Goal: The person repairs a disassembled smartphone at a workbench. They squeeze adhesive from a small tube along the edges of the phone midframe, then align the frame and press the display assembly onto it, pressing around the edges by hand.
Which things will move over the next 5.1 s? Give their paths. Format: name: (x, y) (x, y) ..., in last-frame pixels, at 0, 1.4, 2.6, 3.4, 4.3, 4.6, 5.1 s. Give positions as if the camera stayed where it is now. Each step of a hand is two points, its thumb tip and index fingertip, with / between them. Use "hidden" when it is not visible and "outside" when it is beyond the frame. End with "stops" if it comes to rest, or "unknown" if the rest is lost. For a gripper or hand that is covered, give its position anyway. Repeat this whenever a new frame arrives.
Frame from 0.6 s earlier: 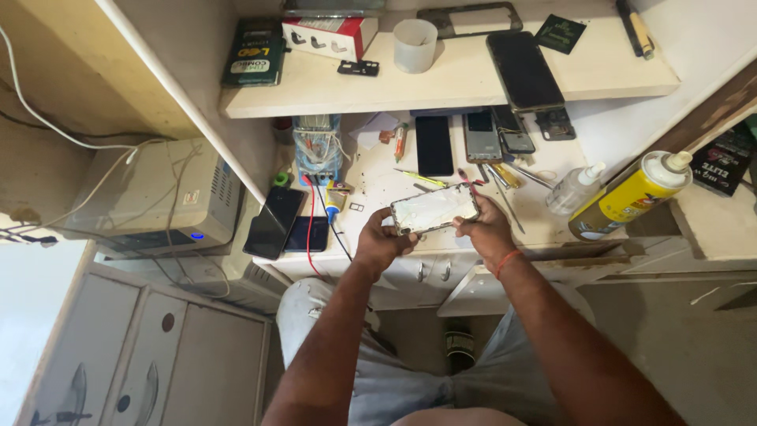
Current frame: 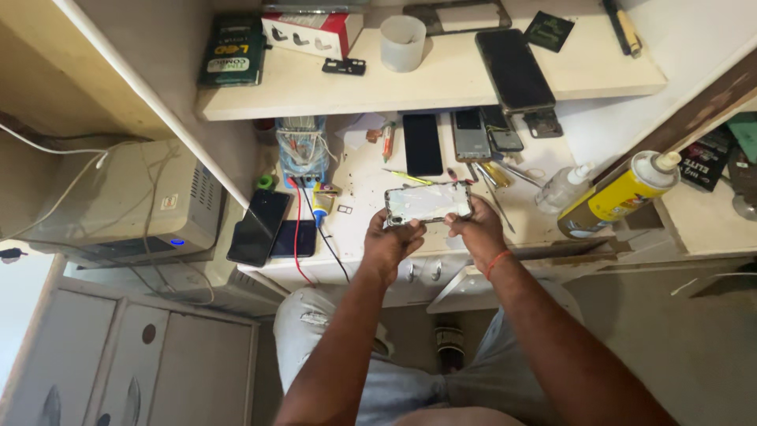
smartphone midframe: (428, 202) (427, 207) (426, 220) stops
left hand: (414, 225)/(398, 213) (384, 220)/(388, 209) (395, 208)/(394, 203) (422, 235)/(381, 205) (426, 232)/(376, 206) stops
right hand: (446, 219)/(448, 205) (457, 219)/(454, 204) (454, 227)/(458, 212) (457, 234)/(457, 219) stops

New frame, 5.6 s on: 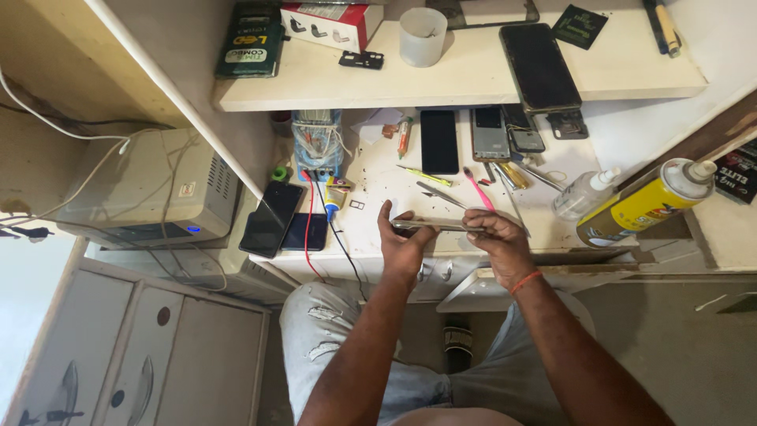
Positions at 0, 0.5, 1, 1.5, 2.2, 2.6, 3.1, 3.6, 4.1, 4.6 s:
smartphone midframe: (438, 225) (438, 223) (438, 222) (437, 225) (441, 219) (439, 210) (450, 217) (472, 202) (464, 202) (471, 203)
left hand: (434, 232)/(390, 204) (435, 231)/(391, 203) (436, 229)/(392, 202) (435, 233)/(392, 205) (406, 218)/(398, 207) (407, 210)/(409, 201) (428, 218)/(427, 208) (401, 222)/(398, 215) (395, 229)/(392, 226) (395, 230)/(394, 227)
right hand: (470, 238)/(471, 225) (471, 237)/(472, 223) (470, 236)/(471, 222) (470, 239)/(471, 225) (471, 229)/(471, 215) (457, 220)/(457, 208) (447, 230)/(445, 224) (473, 213)/(468, 200) (470, 204)/(467, 203) (482, 209)/(448, 198)

